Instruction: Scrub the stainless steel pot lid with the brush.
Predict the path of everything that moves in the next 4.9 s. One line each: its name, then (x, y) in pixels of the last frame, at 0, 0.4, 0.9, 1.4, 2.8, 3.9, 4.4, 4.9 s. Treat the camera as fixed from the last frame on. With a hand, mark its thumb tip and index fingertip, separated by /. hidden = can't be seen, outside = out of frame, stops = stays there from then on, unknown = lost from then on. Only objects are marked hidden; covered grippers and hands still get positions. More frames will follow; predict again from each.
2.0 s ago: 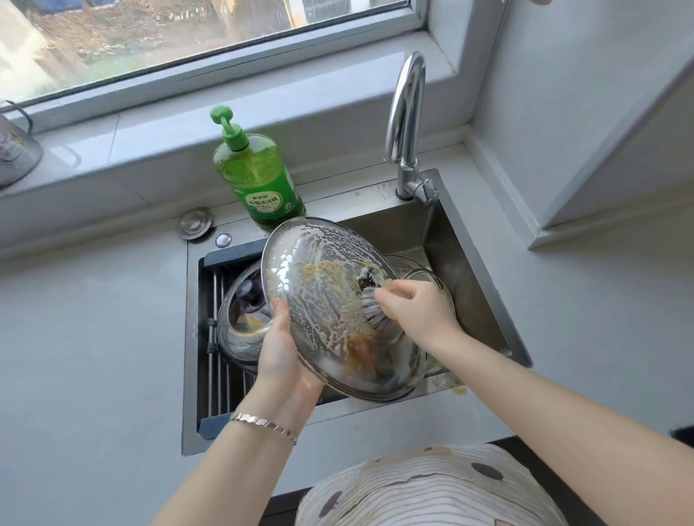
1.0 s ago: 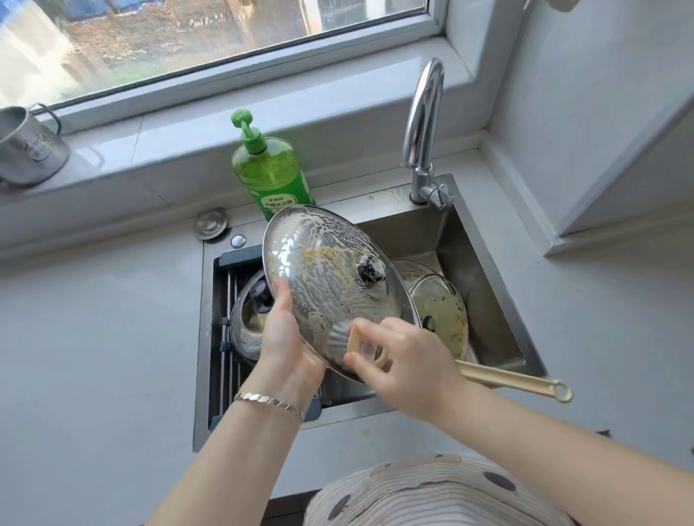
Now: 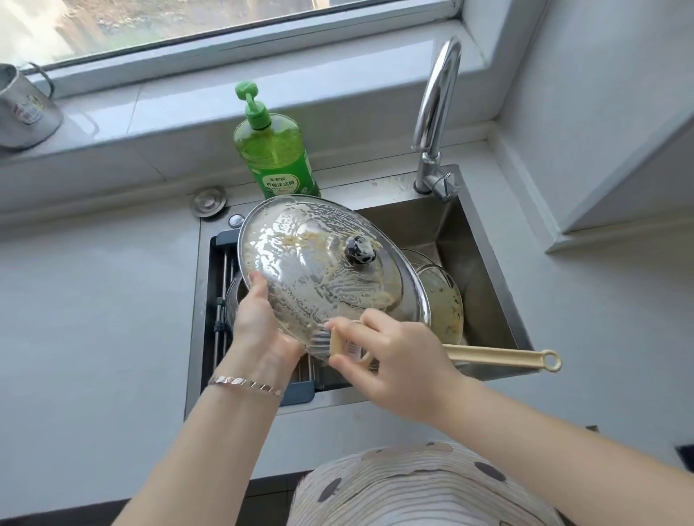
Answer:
large flat steel pot lid with small black knob: (333, 280) (316, 282) (317, 276) (323, 275) (341, 298) (364, 336) (365, 271) (359, 287)
dish brush with long beige handle: (407, 350) (442, 346) (445, 353) (473, 344) (402, 308) (421, 280) (438, 288) (432, 300)
left hand: (262, 265)/(303, 269) (247, 272)/(282, 269) (252, 260)/(283, 258) (258, 259)/(289, 257) (281, 272)/(304, 278) (310, 249)/(315, 269) (315, 255)/(355, 260) (294, 267)/(330, 267)
right hand: (332, 356)/(328, 330) (371, 325)/(371, 328) (378, 327)/(380, 332) (410, 332)/(404, 319) (388, 287)/(389, 303) (376, 304)/(404, 269) (394, 238)/(420, 245) (417, 280)/(417, 275)

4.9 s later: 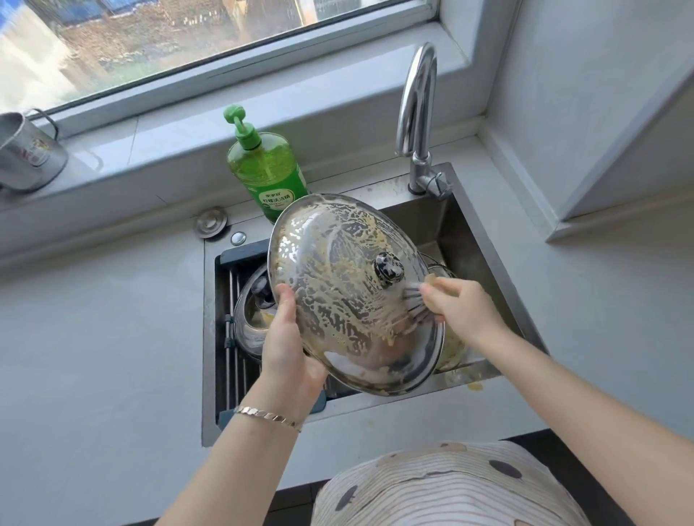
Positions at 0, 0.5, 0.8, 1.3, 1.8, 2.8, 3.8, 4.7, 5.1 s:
large flat steel pot lid with small black knob: (356, 294) (344, 286) (335, 273) (321, 269) (321, 284) (322, 273) (337, 296) (340, 307) (364, 254)
dish brush with long beige handle: (430, 300) (375, 317) (389, 306) (440, 337) (405, 352) (460, 340) (432, 270) (442, 308) (497, 283)
left hand: (291, 279)/(326, 276) (280, 275)/(323, 269) (276, 256)/(312, 254) (266, 258)/(305, 255) (257, 279)/(299, 275) (238, 286)/(268, 277) (251, 295)/(283, 289) (262, 284)/(290, 283) (351, 215)/(353, 255)
right hand: (413, 282)/(414, 276) (361, 312)/(361, 307) (374, 309)/(377, 308) (368, 310)/(371, 302) (330, 368)/(322, 332) (399, 339)/(395, 323) (417, 254)/(415, 259) (426, 289)/(427, 293) (490, 261)/(489, 273)

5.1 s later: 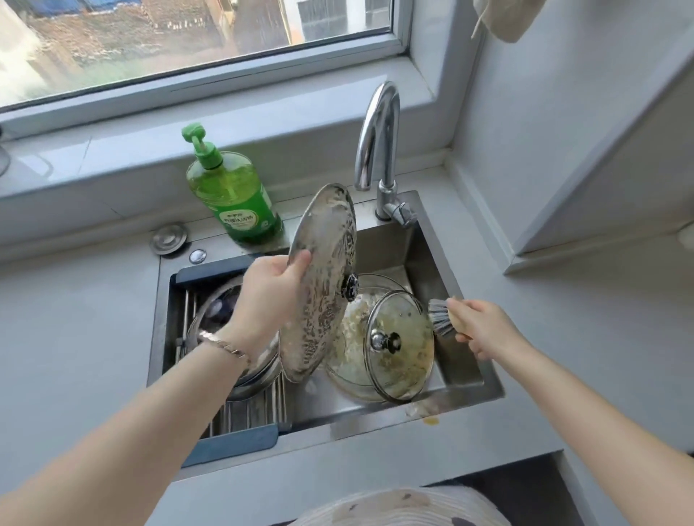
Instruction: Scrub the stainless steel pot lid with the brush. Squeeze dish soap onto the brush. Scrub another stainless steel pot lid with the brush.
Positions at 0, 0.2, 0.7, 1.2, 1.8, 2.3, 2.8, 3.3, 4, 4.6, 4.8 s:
large flat steel pot lid with small black knob: (322, 284) (357, 285) (356, 295) (358, 265) (320, 310) (315, 341) stops
dish brush with long beige handle: (452, 318) (465, 326) (454, 312) (453, 305) (440, 306) (362, 276) (265, 231) (246, 221) (239, 261) (266, 321) (272, 320)
left hand: (306, 247)/(307, 287) (355, 268)/(342, 301) (354, 275)/(348, 302) (352, 321)/(355, 299) (355, 305)/(351, 307) (275, 234)/(280, 227) (211, 124)/(215, 137) (218, 133)/(230, 146) (189, 175)/(182, 170) (210, 343)/(221, 347) (206, 342)/(211, 338)
right hand: (446, 296)/(446, 306) (459, 304)/(458, 314) (442, 295)/(445, 312) (439, 289)/(440, 305) (426, 293)/(431, 310) (350, 251)/(350, 278) (250, 174)/(235, 201) (232, 172)/(218, 196) (241, 238)/(244, 269) (267, 294)/(274, 322) (271, 295)/(279, 323)

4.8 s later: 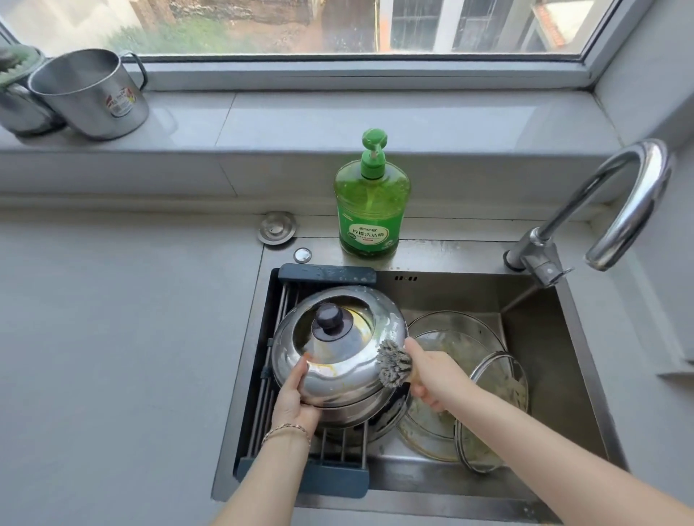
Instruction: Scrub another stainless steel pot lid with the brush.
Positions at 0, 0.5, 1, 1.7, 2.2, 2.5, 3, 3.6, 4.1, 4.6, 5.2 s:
dish brush with long beige handle: (402, 365) (458, 404) (510, 464) (503, 386) (508, 379) (564, 427) (580, 392) (531, 355) (564, 449) (546, 469) (584, 491)
domed steel pot lid with glass centre and dark knob: (338, 344) (367, 356) (391, 375) (438, 408) (444, 399) (457, 430) (446, 424) (447, 431) (448, 414) (419, 396) (416, 386)
left hand: (313, 360)/(318, 357) (370, 352)/(357, 338) (402, 363)/(386, 353) (462, 407)/(469, 407) (482, 419)/(492, 423) (489, 440)/(509, 423) (486, 459)/(447, 451) (480, 451)/(477, 453) (445, 335)/(459, 391) (405, 327)/(441, 366) (410, 330)/(444, 340)
right hand: (404, 335)/(412, 372) (390, 381)/(394, 352) (441, 420)/(442, 410) (500, 357)/(487, 376) (500, 353)/(495, 353) (511, 365)/(495, 371) (497, 328)/(507, 353) (508, 330)/(505, 348) (498, 371)/(495, 388) (465, 407)/(468, 416) (453, 446)/(460, 436)

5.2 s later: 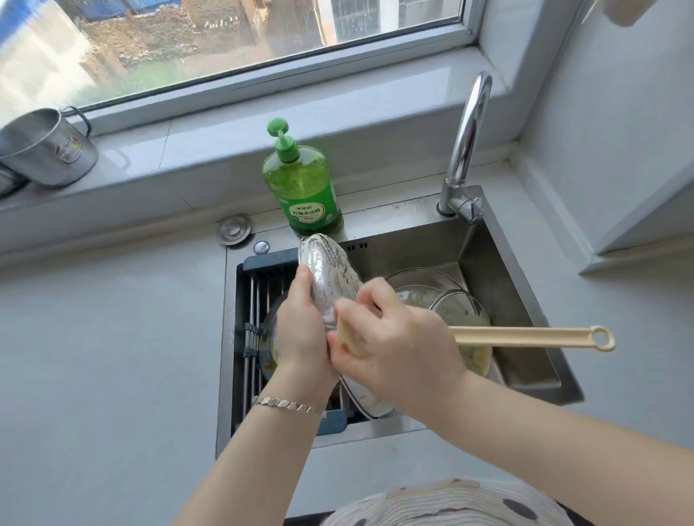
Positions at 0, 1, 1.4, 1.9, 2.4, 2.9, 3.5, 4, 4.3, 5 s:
dish brush with long beige handle: (434, 336) (377, 343) (374, 330) (368, 319) (353, 334) (370, 323) (406, 332) (417, 314) (430, 324) (392, 332)
domed steel pot lid with glass centre and dark knob: (342, 314) (326, 332) (326, 333) (307, 304) (298, 309) (293, 311) (314, 324) (347, 345) (358, 335) (319, 327)
left hand: (309, 262)/(344, 267) (281, 278)/(313, 291) (274, 276)/(305, 306) (243, 258)/(274, 281) (224, 281)/(254, 293) (218, 285)/(250, 294) (240, 311)/(237, 324) (285, 269)/(309, 284) (333, 282)/(348, 291) (312, 304)/(302, 303)
right hand: (332, 327)/(348, 325) (380, 360)/(367, 309) (377, 344)/(367, 302) (374, 324)/(361, 288) (374, 374)/(351, 332) (380, 347)/(359, 318) (416, 347)/(403, 312) (356, 313)/(366, 294) (382, 298)/(396, 306) (387, 321)/(377, 305)

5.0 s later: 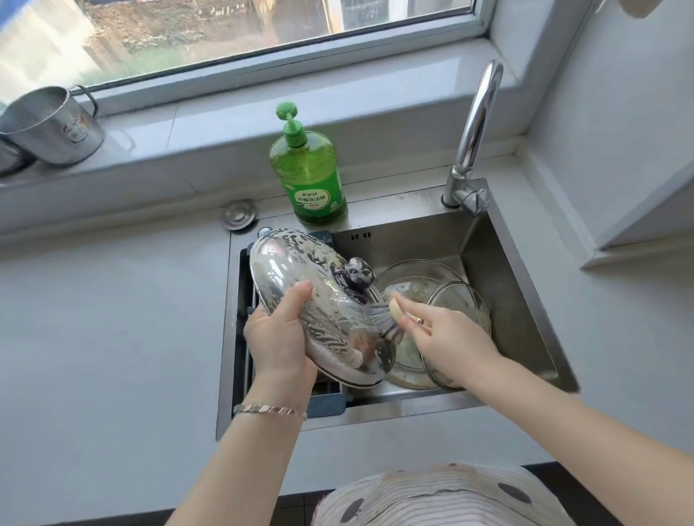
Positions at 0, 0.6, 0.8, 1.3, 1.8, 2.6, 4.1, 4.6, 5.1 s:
dish brush with long beige handle: (395, 316) (392, 312) (386, 303) (384, 306) (380, 298) (367, 312) (376, 321) (398, 308) (443, 285)
domed steel pot lid with glass centre and dark knob: (323, 307) (331, 307) (327, 295) (326, 298) (332, 298) (307, 287) (321, 310) (329, 315) (341, 332)
left hand: (317, 284)/(308, 283) (335, 287)/(329, 282) (337, 279)/(333, 278) (336, 285)/(336, 281) (331, 278)/(324, 276) (291, 264)/(281, 274) (306, 285)/(305, 279) (312, 292)/(309, 284) (314, 290)/(318, 292)
right hand: (391, 304)/(381, 289) (390, 297)/(385, 286) (384, 292)/(381, 273) (386, 298)/(388, 279) (376, 294)/(374, 278) (365, 328)/(360, 293) (381, 337)/(373, 308) (395, 314)/(393, 292) (425, 285)/(450, 270)

